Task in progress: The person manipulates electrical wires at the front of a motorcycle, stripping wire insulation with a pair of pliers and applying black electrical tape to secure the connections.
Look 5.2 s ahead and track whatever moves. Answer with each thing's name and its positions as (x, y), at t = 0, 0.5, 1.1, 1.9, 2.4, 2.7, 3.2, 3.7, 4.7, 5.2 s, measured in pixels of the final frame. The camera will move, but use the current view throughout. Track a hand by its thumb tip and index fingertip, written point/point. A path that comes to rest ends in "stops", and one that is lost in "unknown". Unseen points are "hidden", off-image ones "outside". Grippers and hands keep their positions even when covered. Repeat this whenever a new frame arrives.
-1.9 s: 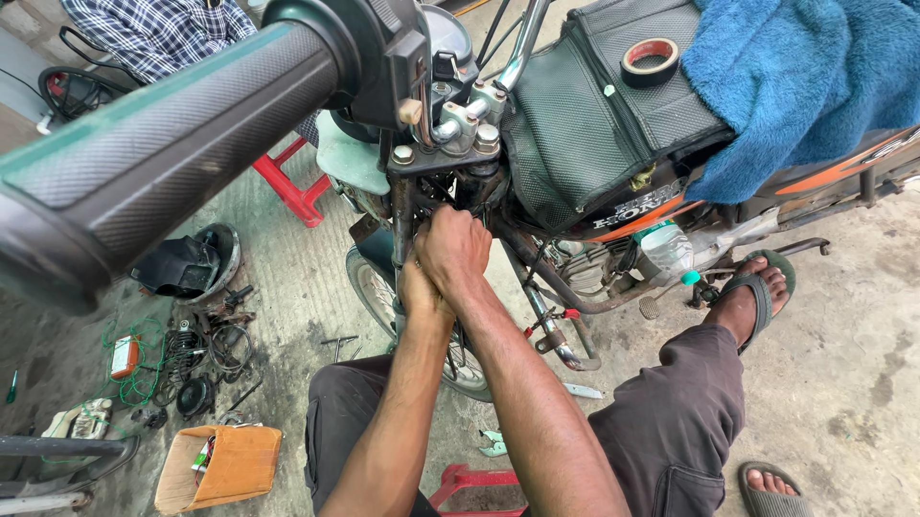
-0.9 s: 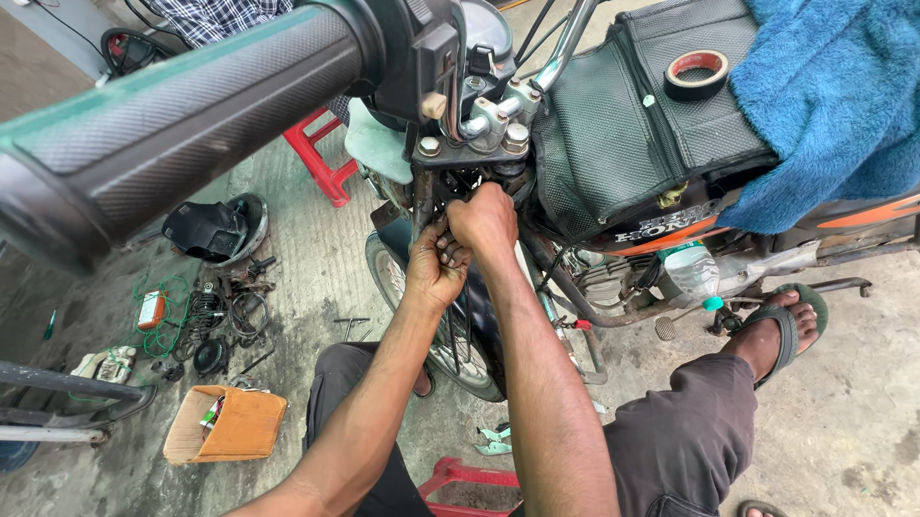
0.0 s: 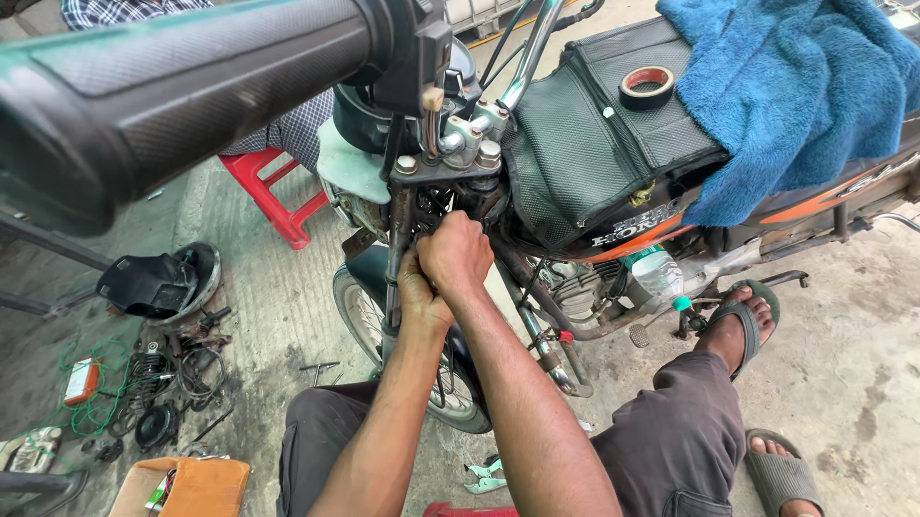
bunch of coloured electrical wires: hidden hidden (448, 234) (430, 266) hidden hidden hidden hidden hidden (417, 258)
left hand: (419, 242)/(428, 242) (412, 259)/(428, 251) (419, 232)/(429, 232) (421, 247)/(423, 249) (423, 248)/(423, 241) (425, 247)/(427, 240) (415, 245)/(423, 252) (420, 258)/(426, 259) (438, 279)/(437, 291) (399, 257)/(413, 248)
right hand: (426, 239)/(446, 234) (423, 244)/(431, 242) (428, 252)/(432, 251) (432, 237)/(444, 226) (423, 227)/(442, 227) (423, 234)/(435, 231) (431, 233)/(434, 226) (424, 240)/(437, 227) (419, 240)/(421, 242) (420, 245)/(434, 239)

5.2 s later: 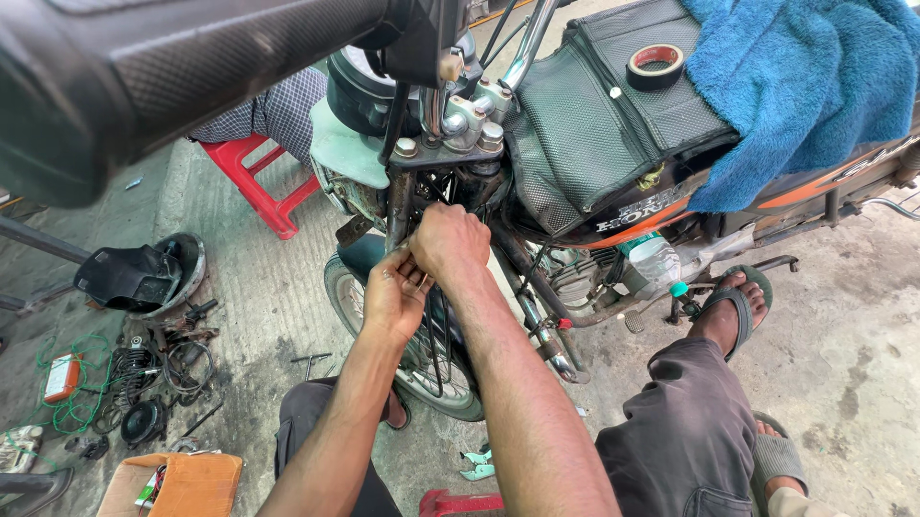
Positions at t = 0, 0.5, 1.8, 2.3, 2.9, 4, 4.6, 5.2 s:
bunch of coloured electrical wires: (420, 250) (431, 221) (443, 231) (454, 245) (438, 240) (473, 234) (471, 235) (466, 238)
left hand: (400, 249)/(414, 240) (426, 227)/(430, 218) (420, 222)/(427, 222) (428, 231)/(437, 234) (430, 256)/(438, 256) (461, 233)/(476, 227) (470, 247)/(478, 239) (447, 232)/(454, 231)
right hand: (423, 235)/(437, 230) (430, 230)/(443, 239) (439, 252)/(450, 259) (469, 269)/(474, 279) (467, 243)/(468, 228) (478, 252)/(473, 257) (489, 238)/(487, 241) (486, 256)/(490, 264)

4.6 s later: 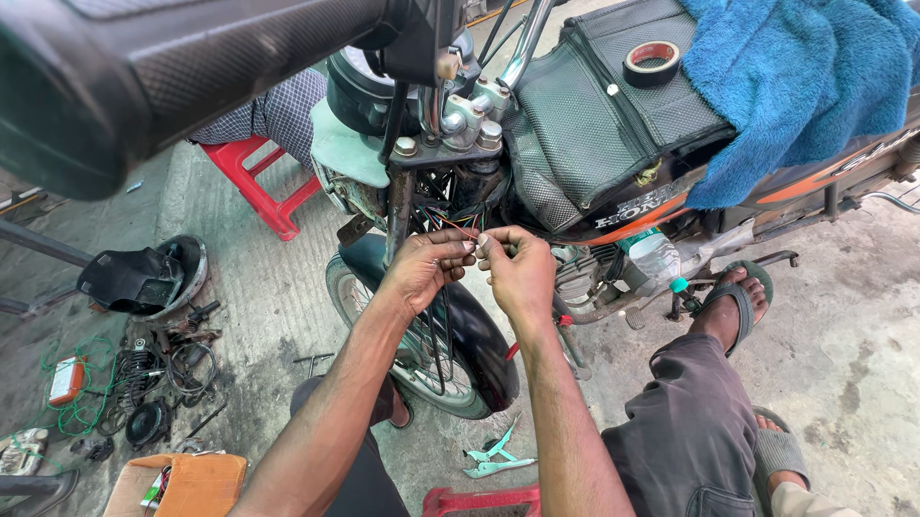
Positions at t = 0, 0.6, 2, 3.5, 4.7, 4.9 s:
red-handled pliers: (552, 326) (552, 326) (552, 326) (552, 326) (539, 319) (503, 322)
bunch of coloured electrical wires: (466, 231) (461, 235) (448, 227) stops
left hand: (465, 243)/(473, 236) (442, 229)/(449, 228) (438, 229)/(446, 228) (441, 233)/(443, 220) (433, 226)/(438, 221) (434, 227)/(439, 222)
right hand: (484, 234)/(482, 237) (481, 252)/(485, 260) (459, 235)/(464, 225) (452, 232)/(458, 227) (512, 334)/(558, 296) (489, 323)/(512, 278)

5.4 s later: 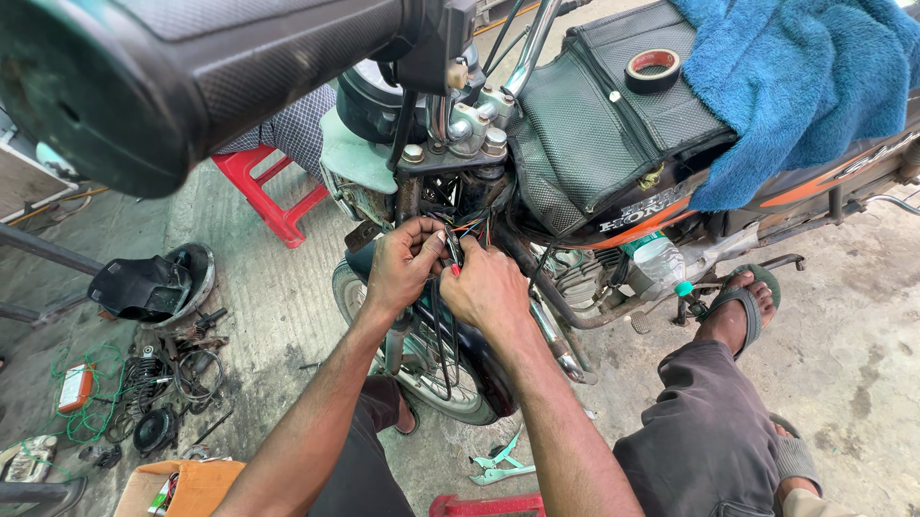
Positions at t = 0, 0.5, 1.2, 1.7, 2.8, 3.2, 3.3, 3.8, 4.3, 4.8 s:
red-handled pliers: (454, 258) (457, 259) (454, 256) (462, 267) (522, 244) (508, 236) (506, 234) (507, 242) (499, 226) (490, 220)
right hand: (448, 270)/(467, 247) (445, 269)/(462, 261) (447, 273)/(453, 266) (453, 278)/(467, 263) (501, 237)/(505, 242) (491, 223)/(507, 236) (490, 222)/(505, 233) (490, 238)/(497, 235) (487, 226)/(501, 227) (481, 231)/(492, 216)

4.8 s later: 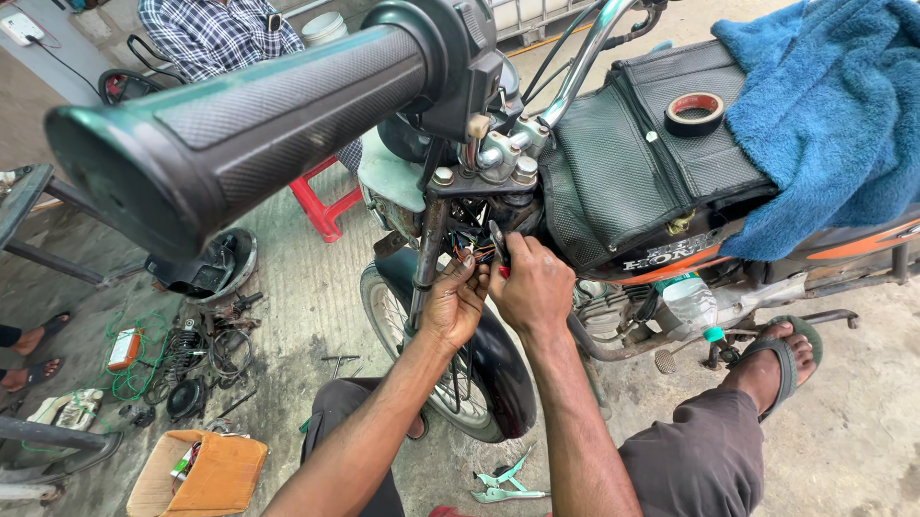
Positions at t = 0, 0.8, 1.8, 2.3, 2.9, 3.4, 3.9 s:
left hand: (467, 262)/(466, 255) (464, 262)/(461, 257) (456, 259)/(464, 258) (461, 247)/(472, 250) (459, 244)/(471, 253) (457, 255)/(466, 255) (459, 263)/(454, 253)

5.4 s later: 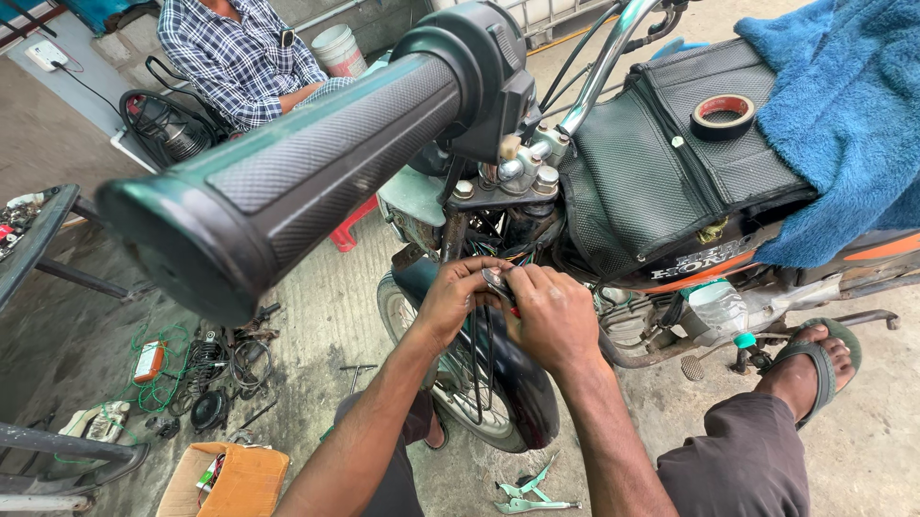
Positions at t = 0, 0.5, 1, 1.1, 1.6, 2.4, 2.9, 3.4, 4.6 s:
red-handled pliers: (503, 294) (471, 324) (521, 324) (528, 323) (535, 341) (561, 343) (577, 396) (585, 421) (585, 421)
bunch of coloured electrical wires: (496, 267) (515, 269) (509, 278) (513, 277) (514, 278) (522, 274) stops
left hand: (495, 269)/(510, 267) (502, 262)/(513, 273) (507, 271)/(518, 281) (508, 274)/(520, 281) (511, 280)/(518, 287) (510, 283)/(512, 291) (513, 281)/(516, 284) (513, 282)/(516, 292) (515, 279)/(521, 286)
right hand: (506, 300)/(516, 284) (495, 324)/(498, 309) (528, 299)/(534, 284) (530, 296)/(536, 286) (527, 299)/(537, 291) (554, 333)/(573, 315) (544, 377)/(601, 367) (561, 346)/(611, 334) (534, 294)/(534, 286)

